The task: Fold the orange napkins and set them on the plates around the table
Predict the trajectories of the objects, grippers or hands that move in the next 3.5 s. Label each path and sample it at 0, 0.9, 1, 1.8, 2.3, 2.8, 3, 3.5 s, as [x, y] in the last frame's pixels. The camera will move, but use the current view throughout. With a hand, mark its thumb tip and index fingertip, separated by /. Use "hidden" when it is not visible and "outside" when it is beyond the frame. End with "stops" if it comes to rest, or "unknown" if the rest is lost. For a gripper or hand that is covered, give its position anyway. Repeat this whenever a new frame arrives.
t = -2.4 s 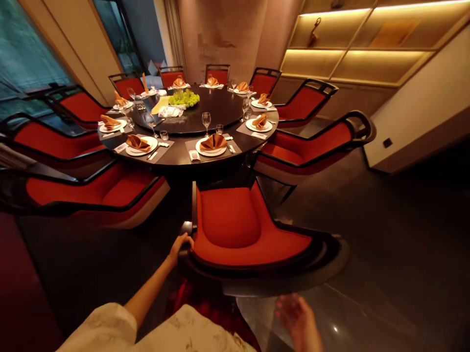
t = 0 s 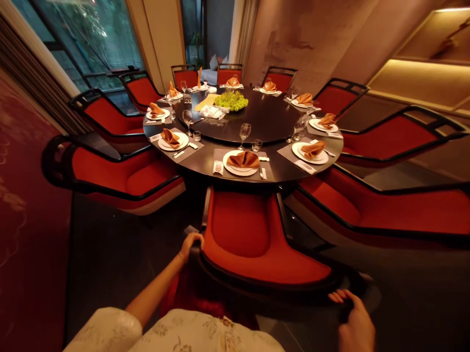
red armchair with black frame: [248, 242] [220, 145] [220, 145] hidden hidden hidden hidden hidden
pair of black chopsticks: [196, 121] [196, 121] [196, 121] [196, 121] [212, 127] [227, 122] [237, 116] [236, 98]
clear plastic bag of white packets: [213, 112] [213, 112] [213, 112] [213, 112] [213, 112] [213, 112] [213, 112] [226, 100]
left hand: [200, 234]/[203, 248] [162, 130]/[164, 132] [164, 118]/[165, 120] [186, 120]/[191, 121] [190, 125]/[193, 127] [189, 124]/[193, 123] [187, 119]/[187, 118] [186, 121]/[190, 122]
right hand: [343, 281]/[347, 287] [213, 132]/[214, 132] [213, 128]/[215, 128] [229, 135]/[231, 133] [213, 123]/[218, 123] [228, 116]/[230, 119] [237, 113]/[244, 117] [240, 92]/[240, 95]

